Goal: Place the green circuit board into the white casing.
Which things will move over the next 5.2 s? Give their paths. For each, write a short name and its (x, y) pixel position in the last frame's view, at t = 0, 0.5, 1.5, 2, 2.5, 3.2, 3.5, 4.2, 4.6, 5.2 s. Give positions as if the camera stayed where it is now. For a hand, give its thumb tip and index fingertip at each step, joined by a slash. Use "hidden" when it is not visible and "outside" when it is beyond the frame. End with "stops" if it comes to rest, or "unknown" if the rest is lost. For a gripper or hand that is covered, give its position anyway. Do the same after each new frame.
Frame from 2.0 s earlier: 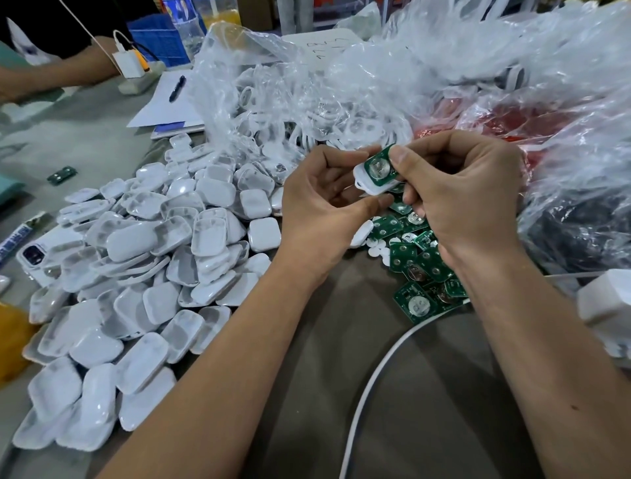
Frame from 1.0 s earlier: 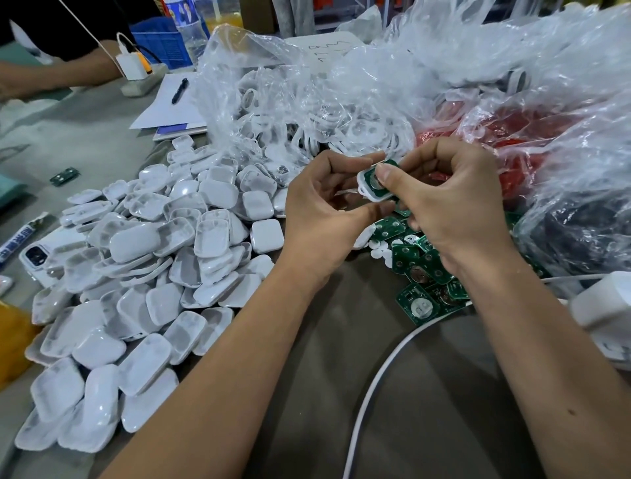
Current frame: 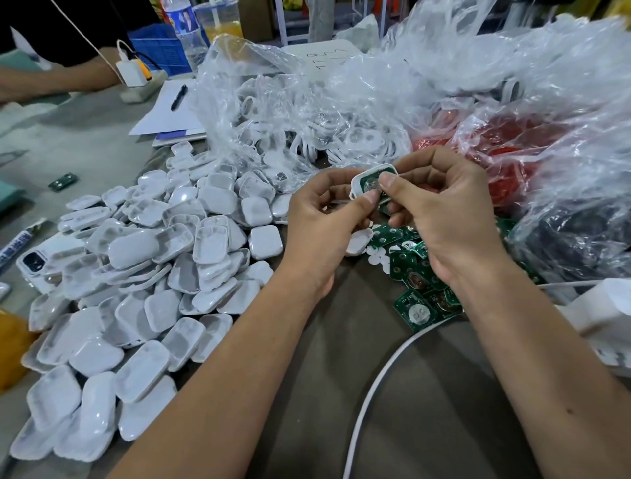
green circuit board: (375, 183) (373, 184) (367, 179) (357, 181) (355, 187) (363, 192) (364, 192) (364, 194) stops
white casing with black face: (373, 184) (370, 185) (366, 180) (357, 181) (354, 187) (362, 193) (363, 192) (363, 194) stops
left hand: (374, 196)/(367, 184) (370, 195)/(366, 181) (332, 165)/(366, 167) (341, 165)/(380, 169) (338, 164)/(370, 179) (345, 165)/(380, 182) (348, 166)/(381, 183) (349, 168)/(377, 185) (348, 176)/(374, 188) (348, 174)/(369, 192)
right hand: (383, 179)/(392, 177) (381, 180)/(390, 178) (375, 179)/(390, 174) (371, 168)/(394, 155) (353, 182)/(357, 167) (361, 186)/(366, 175) (361, 187)/(368, 174) (360, 191)/(369, 180) (358, 193)/(370, 179) (360, 198)/(373, 188)

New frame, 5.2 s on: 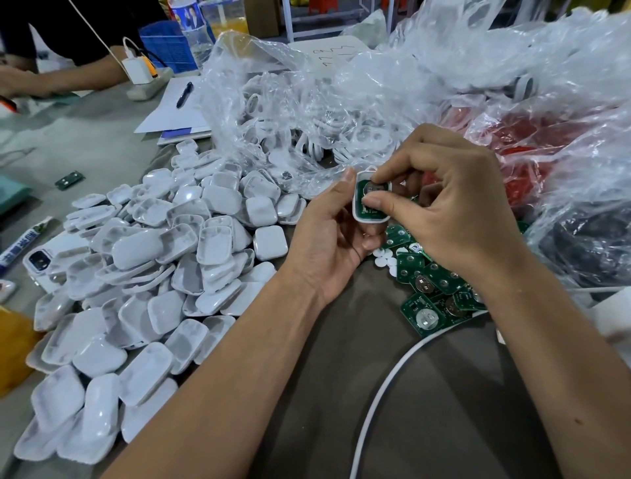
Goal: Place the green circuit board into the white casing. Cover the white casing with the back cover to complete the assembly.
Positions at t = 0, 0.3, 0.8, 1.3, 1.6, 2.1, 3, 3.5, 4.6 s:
green circuit board: (372, 198) (373, 192) (374, 178) (373, 176) (308, 142) (301, 144) (359, 173) (371, 186) hidden
white casing with black face: (371, 198) (373, 192) (374, 181) (373, 180) (309, 145) (299, 147) (358, 175) (369, 188) (374, 187)
white back cover: hidden hidden hidden (362, 243) (362, 243) (366, 219) (406, 155) (388, 164) (378, 181)
left hand: (355, 174)/(377, 193) (355, 168)/(387, 186) (350, 166)/(378, 169) (359, 170)/(369, 167) (298, 142)/(316, 142) (298, 155)/(297, 141) (370, 198)/(350, 166) (393, 208)/(360, 174) (394, 207)/(365, 176)
right hand: (367, 199)/(381, 188) (369, 190)/(384, 175) (393, 155)/(381, 169) (391, 153)/(379, 164) (370, 188)/(370, 189) (367, 221)/(362, 203) (431, 151)/(414, 148) (395, 167)/(396, 141) (380, 179)/(387, 160)

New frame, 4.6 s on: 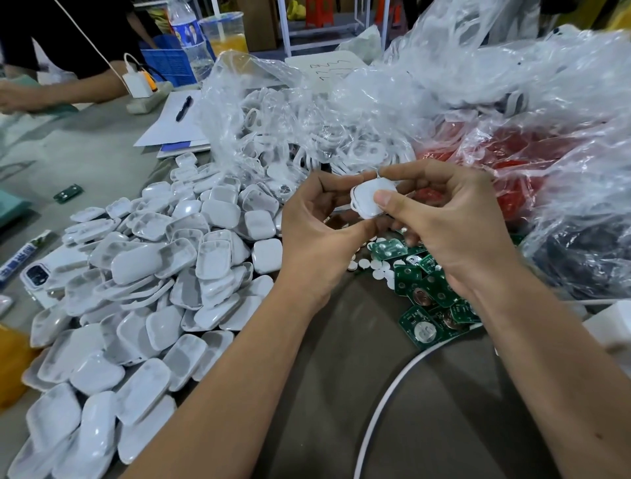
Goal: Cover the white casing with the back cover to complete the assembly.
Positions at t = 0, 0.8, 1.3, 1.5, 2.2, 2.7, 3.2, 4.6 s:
left hand: (390, 221)/(361, 191) (383, 221)/(370, 187) (371, 210)/(369, 195) (379, 210)/(374, 194) (376, 201)/(372, 198) (359, 194)/(358, 196) (367, 201)/(363, 204) (352, 190)/(357, 206)
right hand: (377, 194)/(383, 176) (382, 200)/(394, 182) (379, 200)/(391, 187) (388, 184)/(392, 189) (385, 183)/(401, 184) (383, 186)/(378, 175) (384, 187)/(379, 177) (376, 197)/(371, 209)

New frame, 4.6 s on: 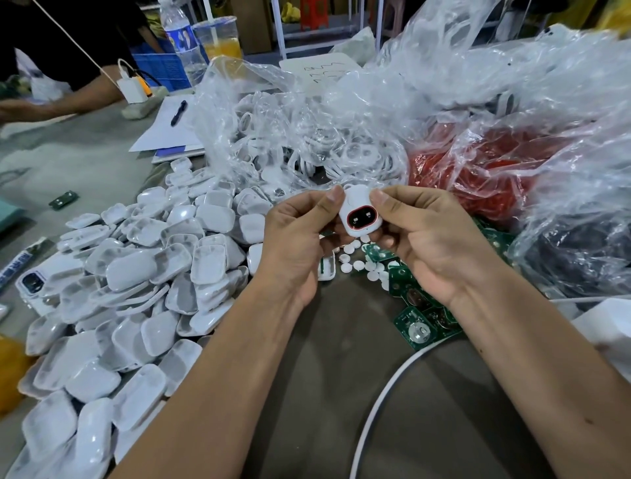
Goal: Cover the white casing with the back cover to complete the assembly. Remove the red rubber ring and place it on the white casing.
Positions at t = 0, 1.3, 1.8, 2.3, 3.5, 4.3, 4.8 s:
white casing with black face: (360, 211) (454, 59) hidden hidden hidden hidden hidden
left hand: (344, 192)/(349, 208) (404, 99)/(410, 96) (394, 102)/(403, 99) (443, 106)/(462, 82) (312, 193)/(305, 196) (365, 158)/(350, 102) (373, 159)/(323, 125)
right hand: (368, 200)/(363, 211) (457, 46)/(450, 58) (464, 24)/(466, 31) (546, 24)/(546, 32) (363, 174)/(371, 154) (414, 141)/(405, 160) (411, 148)/(414, 168)

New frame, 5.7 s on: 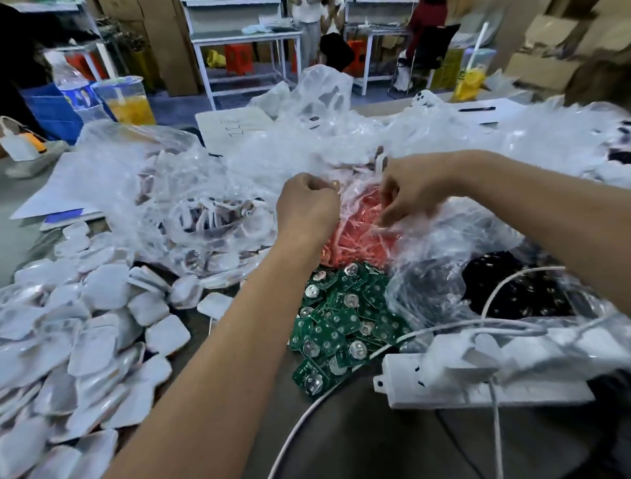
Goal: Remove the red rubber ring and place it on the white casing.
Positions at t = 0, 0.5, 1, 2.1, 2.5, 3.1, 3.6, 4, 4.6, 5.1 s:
white casing with holes: (315, 198) (390, 214) hidden hidden (248, 270) (215, 282) (205, 274) (211, 259) (229, 272) (229, 275)
red rubber ring: hidden hidden hidden hidden hidden (247, 251) (231, 271) (236, 256) (242, 252) (244, 252)
black oval faceplate: hidden hidden hidden (479, 241) (284, 280) (248, 307) stops
left hand: (326, 204)/(337, 195) (368, 222)/(379, 196) (482, 277)/(476, 273) (471, 241)/(461, 244) (282, 279)/(271, 285) (212, 249)/(220, 263) (204, 258)/(217, 253) (196, 236)/(211, 252) (230, 252)/(240, 257) (231, 254)/(240, 263)
right hand: (373, 222)/(398, 219) (410, 181)/(436, 188) (415, 192)/(426, 194) (415, 187)/(419, 164) (239, 135)/(253, 154) (243, 261)/(245, 250) (236, 270)/(229, 270) (243, 259)/(238, 255) (248, 244)/(235, 263) (250, 242)/(252, 260)

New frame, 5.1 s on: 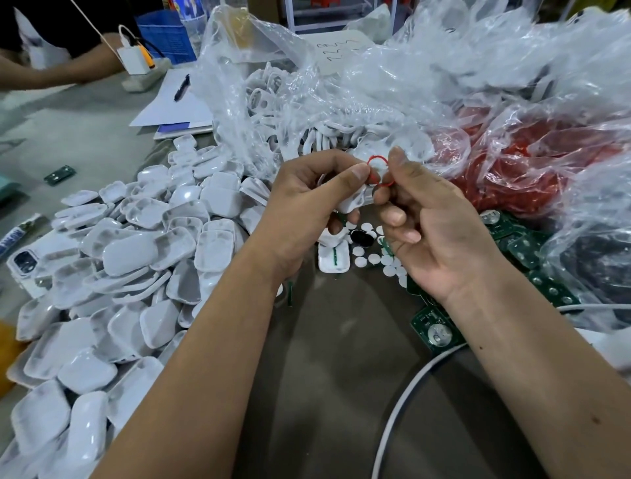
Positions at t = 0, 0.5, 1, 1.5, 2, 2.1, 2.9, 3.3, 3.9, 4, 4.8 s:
white casing with holes: (352, 197) (331, 182) (328, 180) (330, 186) (348, 196) (344, 189) (378, 190) (379, 186) (378, 187) (379, 187) (379, 181)
red rubber ring: (379, 170) (370, 166) (365, 168) (357, 183) (385, 173) (384, 176) (380, 186) (382, 184) (380, 185) (381, 186) (384, 180)
left hand: (359, 172)/(366, 185) (357, 166)/(364, 176) (360, 170)/(363, 175) (357, 179)/(365, 181) (352, 170)/(347, 180) (341, 164)/(345, 178) (364, 188)/(376, 175) (360, 186)/(375, 170) (360, 185)/(375, 166) (361, 184)/(376, 165) (383, 191)/(379, 169)
right hand: (394, 155)/(390, 179) (384, 164)/(377, 167) (382, 168)/(374, 166) (361, 181)/(362, 190) (386, 176)/(384, 168) (384, 176)/(383, 171) (388, 178)/(384, 172) (397, 179)/(386, 172) stops

